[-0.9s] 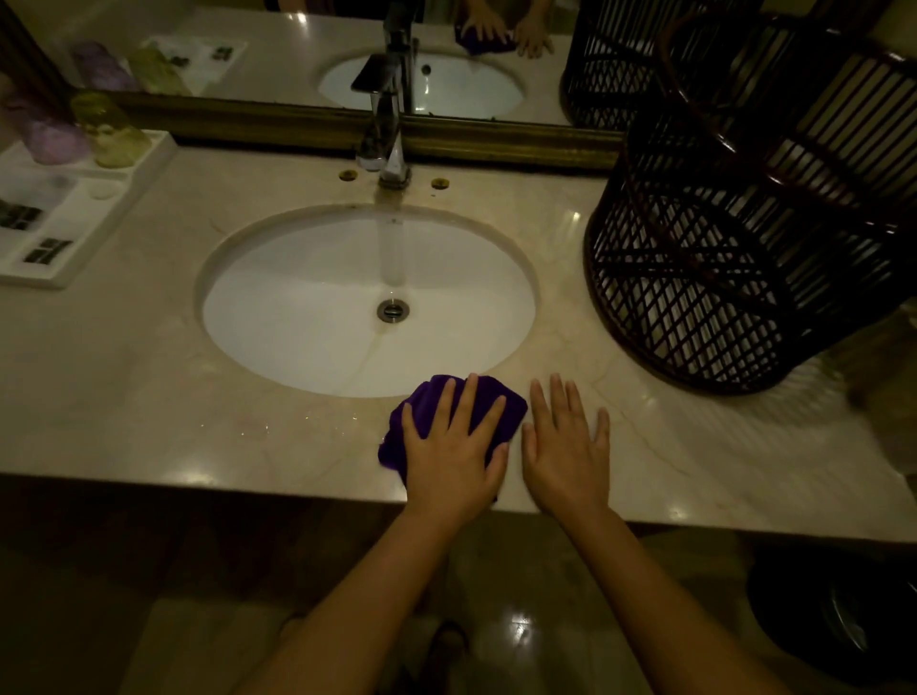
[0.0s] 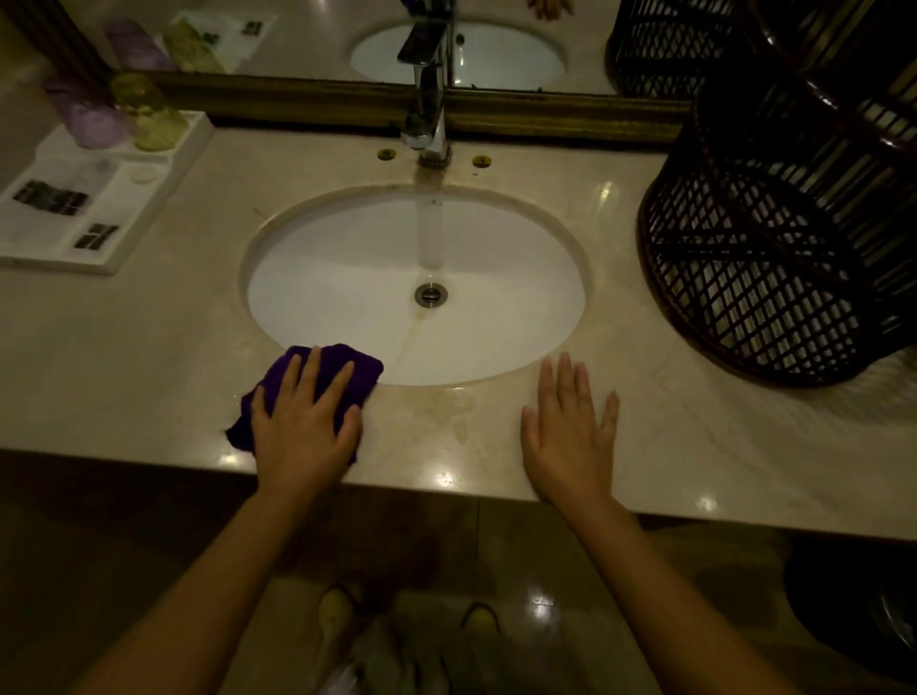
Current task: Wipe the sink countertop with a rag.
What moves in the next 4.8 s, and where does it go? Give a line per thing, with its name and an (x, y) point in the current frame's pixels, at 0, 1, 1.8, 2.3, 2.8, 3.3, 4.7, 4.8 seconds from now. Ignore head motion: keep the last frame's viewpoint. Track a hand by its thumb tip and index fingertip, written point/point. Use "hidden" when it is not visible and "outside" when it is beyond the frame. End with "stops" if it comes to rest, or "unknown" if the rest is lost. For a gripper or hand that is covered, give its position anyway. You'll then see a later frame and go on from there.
purple rag: (305, 398) (198, 379) (83, 398) (63, 423) (184, 369) (11, 380) (27, 362) (12, 357)
left hand: (355, 405)/(345, 361) (241, 392)/(245, 347) (128, 409)/(115, 367) (90, 444)/(106, 403) (222, 365)/(233, 328) (58, 362)/(50, 332) (67, 354)/(82, 317) (51, 349)/(63, 312)
right hand: (520, 404)/(545, 357) (437, 399)/(465, 358) (269, 400)/(304, 352) (266, 399)/(301, 351) (261, 399)/(303, 351) (258, 400)/(301, 352) (159, 372)/(203, 330) (162, 372)/(204, 330)

